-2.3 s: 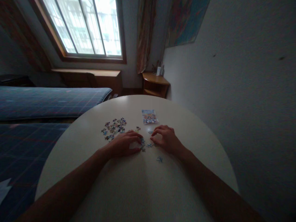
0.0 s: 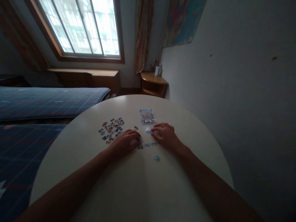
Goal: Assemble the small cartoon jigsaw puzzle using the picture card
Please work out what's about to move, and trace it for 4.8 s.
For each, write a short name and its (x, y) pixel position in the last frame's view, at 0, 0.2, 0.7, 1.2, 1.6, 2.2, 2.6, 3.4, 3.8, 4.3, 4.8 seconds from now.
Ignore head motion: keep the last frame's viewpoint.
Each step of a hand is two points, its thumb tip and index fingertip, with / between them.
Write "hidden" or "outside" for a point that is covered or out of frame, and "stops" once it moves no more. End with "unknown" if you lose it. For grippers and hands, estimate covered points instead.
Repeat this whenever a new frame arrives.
light blue puzzle piece: (149, 131) (149, 134) (147, 137) (143, 138) (143, 138) (143, 138) (143, 137) (145, 137) stops
left hand: (139, 143)/(140, 143) (140, 145)/(140, 143) (140, 144)/(141, 141) (139, 145)/(142, 143) (139, 146)/(142, 143) (139, 148)/(143, 141) (137, 147)/(143, 142) stops
right hand: (152, 134)/(151, 131) (151, 135)/(150, 133) (149, 138)/(148, 137) (146, 138)/(145, 137) (144, 138)/(145, 137) (144, 138)/(145, 137) (144, 137)/(145, 138) (162, 135)/(159, 133) (157, 140)/(156, 138) (148, 145)/(147, 144) (146, 143)/(146, 142)

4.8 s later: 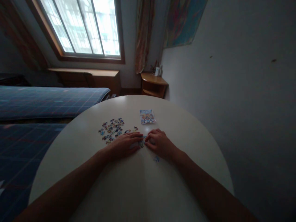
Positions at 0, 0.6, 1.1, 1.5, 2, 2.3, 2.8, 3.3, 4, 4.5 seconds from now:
left hand: (138, 147)/(145, 140) (138, 147)/(144, 140) (138, 147)/(144, 140) (138, 147)/(144, 141) (139, 147)/(145, 140) (139, 147)/(144, 141) (139, 147)/(143, 142) (139, 148)/(143, 142) (142, 150)/(148, 140) (143, 151)/(149, 140)
right hand: (146, 144)/(145, 142) (145, 144)/(145, 142) (145, 143)/(144, 143) (145, 144)/(144, 143) (145, 144)/(144, 141) (146, 142)/(146, 140) (145, 141)/(145, 139) (149, 139)/(148, 138) (151, 140)/(149, 140) (152, 140)/(150, 139)

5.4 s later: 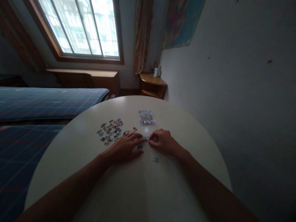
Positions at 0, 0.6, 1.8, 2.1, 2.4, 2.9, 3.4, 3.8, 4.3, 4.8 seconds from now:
left hand: (142, 151)/(147, 141) (142, 138)/(143, 141) (141, 139)/(143, 139) (142, 146)/(147, 139) (143, 148)/(147, 141) (143, 148)/(148, 141) (144, 148)/(149, 142) (144, 150)/(149, 141) stops
right hand: (150, 142)/(150, 141) (143, 145)/(139, 136) (147, 141)/(145, 137) (150, 140)/(149, 137) (149, 142)/(147, 139) (149, 142)/(149, 140) (160, 137)/(160, 137) (158, 140)/(156, 135) (155, 141)/(153, 136) (154, 142)/(154, 136)

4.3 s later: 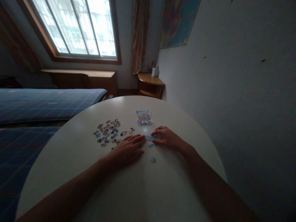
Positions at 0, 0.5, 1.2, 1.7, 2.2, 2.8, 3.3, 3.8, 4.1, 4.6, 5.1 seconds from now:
right hand: (153, 141)/(151, 136) (152, 142)/(152, 136) (151, 143)/(150, 136) (151, 142)/(149, 138) (150, 140)/(149, 140) (156, 142)/(150, 141) (155, 147)/(153, 144) (152, 147)/(149, 145) (151, 146)/(150, 145) (150, 146)/(149, 144) (159, 147)/(157, 143)

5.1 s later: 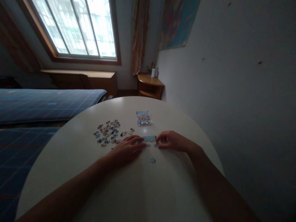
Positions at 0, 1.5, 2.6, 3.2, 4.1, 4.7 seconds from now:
left hand: (139, 150)/(146, 146) (138, 150)/(147, 147) (119, 129)/(120, 131) (135, 143)/(138, 142) (138, 150)/(143, 149) (139, 150)/(145, 148)
right hand: (159, 147)/(156, 144) (158, 146)/(156, 145) (152, 160)/(152, 156) (150, 148)/(148, 145) stops

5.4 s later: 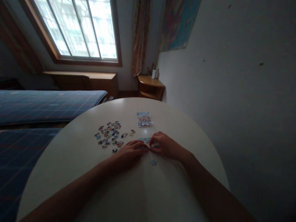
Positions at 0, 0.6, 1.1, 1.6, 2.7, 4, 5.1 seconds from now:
left hand: (140, 154)/(150, 153) (143, 150)/(147, 149) (142, 155)/(150, 153) (143, 156)/(150, 151) (143, 156)/(151, 150) (143, 155)/(151, 147) (144, 149)/(145, 143)
right hand: (152, 148)/(150, 147) (160, 145)/(159, 144) (159, 149)/(157, 148) (159, 149)/(158, 148) (159, 146)/(157, 147) (150, 141)/(148, 139) (147, 144)/(149, 139)

